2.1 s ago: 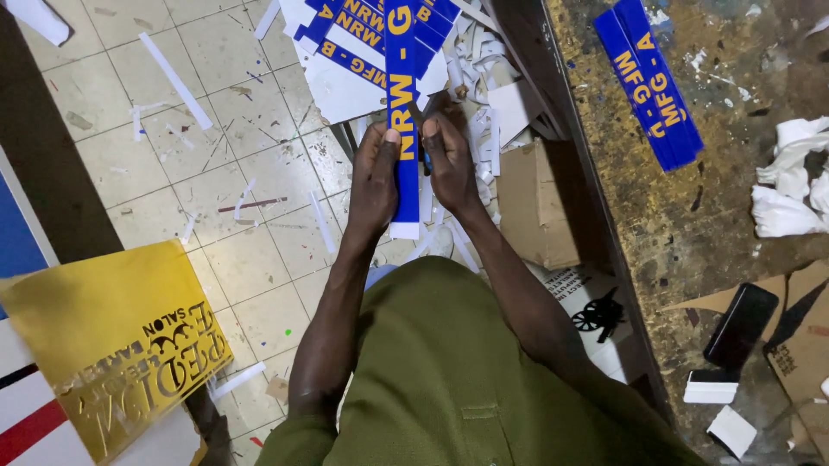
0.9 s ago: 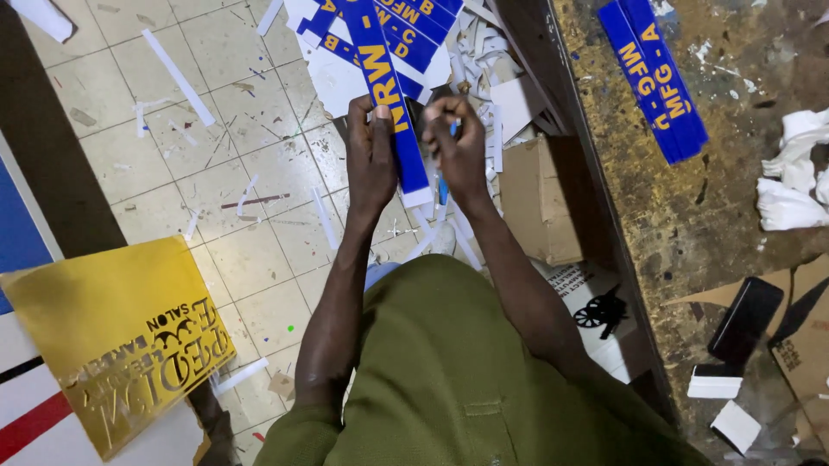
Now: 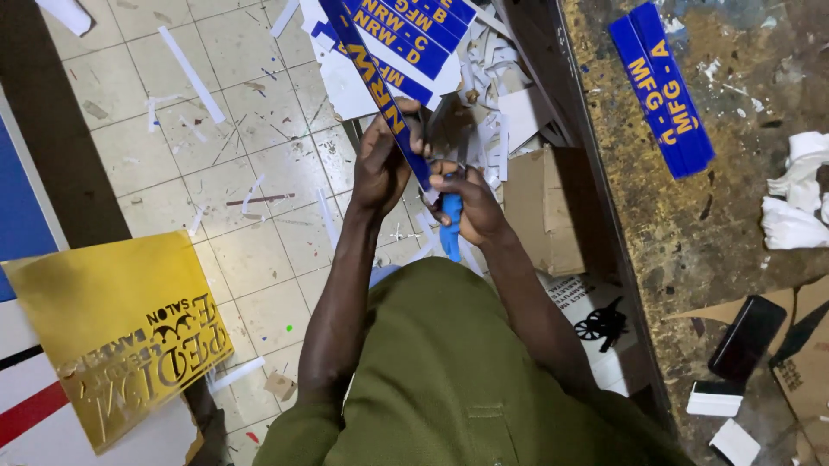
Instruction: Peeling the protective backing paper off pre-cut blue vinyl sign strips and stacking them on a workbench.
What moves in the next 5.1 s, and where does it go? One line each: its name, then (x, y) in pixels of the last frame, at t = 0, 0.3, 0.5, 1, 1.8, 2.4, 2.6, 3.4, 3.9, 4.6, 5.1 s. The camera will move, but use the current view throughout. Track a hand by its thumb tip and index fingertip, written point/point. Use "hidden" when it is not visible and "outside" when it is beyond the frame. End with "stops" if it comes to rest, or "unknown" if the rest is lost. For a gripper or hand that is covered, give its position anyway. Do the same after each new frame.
blue NRW - G sign strip: (372, 75) (375, 64) (381, 73) (386, 72) (423, 76) (398, 54) (400, 56) (399, 62) (371, 55) (407, 66) (407, 99)
blue-handled knife: (448, 214) (456, 183) (433, 151) (414, 131) (445, 95) (427, 164) (431, 183) (428, 146) (425, 213) (461, 171) (460, 163)
left hand: (382, 127)/(414, 105) (377, 111)/(394, 108) (381, 115)/(401, 119) (388, 114)/(400, 96) (420, 123)/(432, 127) (403, 97)/(418, 111) (405, 97)/(420, 112) (400, 100)/(413, 113) (375, 88)/(393, 101) (412, 121)/(422, 127) (396, 119)/(409, 133)
right hand: (431, 178)/(427, 177) (477, 142)/(448, 148) (443, 116)/(431, 123) (412, 108)/(419, 115) (447, 66)/(448, 80) (429, 138)/(435, 147) (438, 158)/(443, 167) (433, 114)/(437, 128) (426, 194)/(432, 197) (428, 156)/(432, 142) (475, 132)/(439, 123)

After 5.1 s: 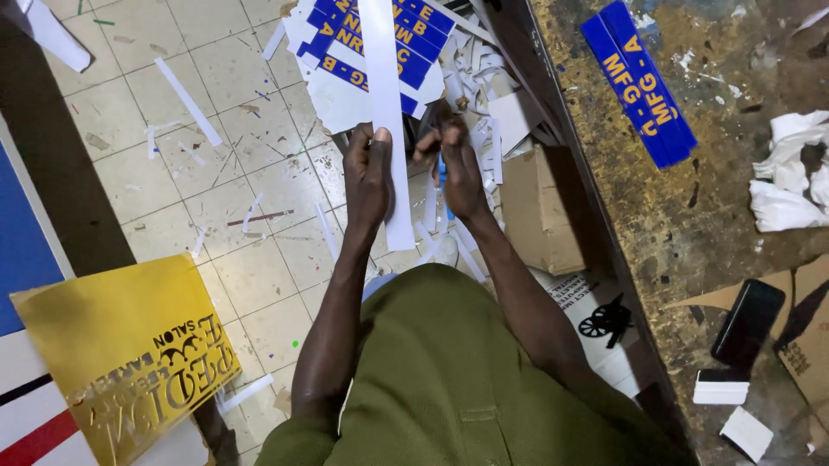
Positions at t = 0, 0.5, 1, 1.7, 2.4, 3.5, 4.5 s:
blue NRW - G sign strip: (386, 110) (403, 136) (394, 122) (326, 107) (312, 126) (338, 139) (344, 139)
blue-handled knife: (443, 168) (428, 125) (419, 176) (439, 202) (471, 190) (457, 189) (455, 195)
small white backing piece: hidden hidden hidden hidden (435, 172) (442, 199) (441, 194)
left hand: (377, 130)/(390, 143) (393, 147)/(404, 164) (390, 133)/(403, 153) (328, 120)/(352, 141) (383, 149)/(371, 122) (403, 174)/(378, 139) (402, 171)/(381, 139)
right hand: (454, 137)/(421, 131) (434, 97)/(422, 127) (425, 160)/(420, 189) (407, 195)/(411, 185) (483, 163)/(472, 150) (450, 172)/(448, 180) (452, 169)/(449, 171)

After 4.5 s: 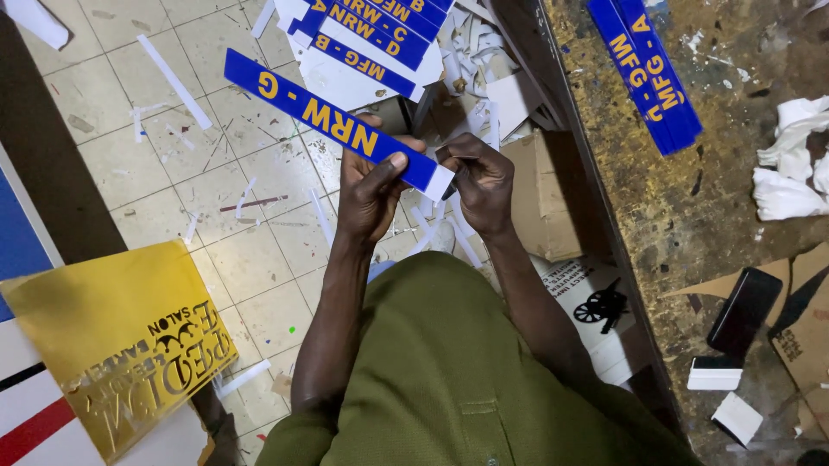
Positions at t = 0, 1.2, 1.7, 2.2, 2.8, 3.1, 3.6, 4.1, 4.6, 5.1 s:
blue NRW - G sign strip: (337, 124) (352, 128) (355, 129) (351, 131) (343, 131) (315, 129) (274, 131) (347, 125) (430, 114) (539, 74)
blue-handled knife: (453, 184) (453, 182) (449, 172) (441, 176) (433, 184) (447, 199) (490, 223) (499, 201) (528, 210) (604, 163)
small white backing piece: (439, 183) (441, 176) (446, 165) (442, 156) (434, 153) (452, 164) hidden hidden hidden hidden
left hand: (398, 158)/(376, 125) (402, 151)/(386, 124) (404, 145)/(389, 121) (400, 139)/(384, 117) (391, 132)/(376, 115) (370, 125)/(351, 109) (368, 127)/(342, 112) (439, 137)/(415, 110) (515, 136)/(494, 113) (594, 86)/(572, 71)
right hand: (450, 157)/(447, 159) (450, 151)/(443, 149) (459, 142)/(459, 141) (449, 145)/(448, 147) (434, 158)/(441, 163) (445, 177)/(450, 161) (496, 162)/(469, 168) (548, 146)/(469, 148) (524, 187)/(505, 174) (608, 125)/(596, 129)

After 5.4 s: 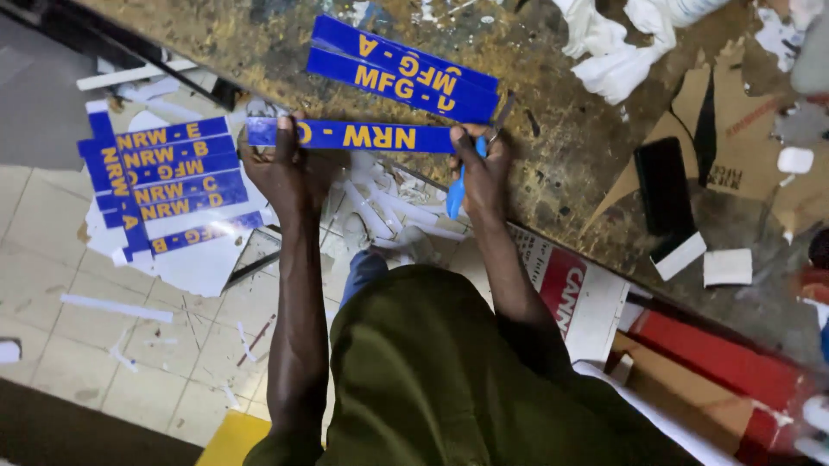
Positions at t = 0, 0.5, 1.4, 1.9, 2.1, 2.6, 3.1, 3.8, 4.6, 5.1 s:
blue NRW - G sign strip: (363, 136) (399, 101) (403, 98) (404, 97) (404, 91) (406, 93) (407, 92) (406, 92) (402, 91) (412, 95)
blue-handled knife: (475, 158) (497, 161) (502, 145) (502, 139) (500, 140) (496, 126) (497, 112) (499, 113) (550, 137) (422, 171)
blue MFG - A sign strip: (405, 60) (405, 60) (405, 60) (410, 68) (411, 62) (414, 64) (415, 65) (413, 67) (409, 65) (418, 73)
blue MFG - C sign strip: (400, 85) (400, 85) (400, 85) (414, 56) (415, 51) hidden hidden hidden hidden hidden
left hand: (284, 115)/(260, 114) (319, 61)/(313, 39) (328, 63)/(320, 55) (321, 69)/(317, 67) (327, 71)/(319, 66) (338, 88)/(351, 9) (335, 83)/(360, 23) (329, 81)/(356, 27) (329, 81)/(351, 22) (389, 153)/(409, 142)
right hand: (456, 130)/(458, 131) (487, 134)/(491, 125) (494, 111)/(502, 105) (494, 110)/(502, 103) (493, 113)/(501, 102) (464, 139)/(505, 73) (467, 132)/(497, 61) (464, 134)/(486, 77) (537, 129)/(570, 84) (395, 177)/(413, 109)

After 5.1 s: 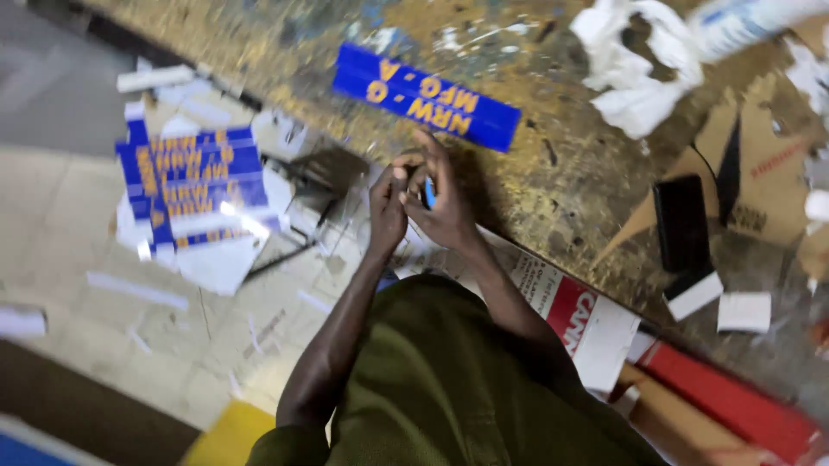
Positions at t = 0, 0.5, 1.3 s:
blue-handled knife: (429, 189) (317, 216) (225, 225)
left hand: (398, 168)/(420, 158) (303, 245)/(274, 238) (181, 227)/(181, 224)
right hand: (403, 193)/(423, 129) (300, 216)/(299, 205) (196, 225)/(209, 212)

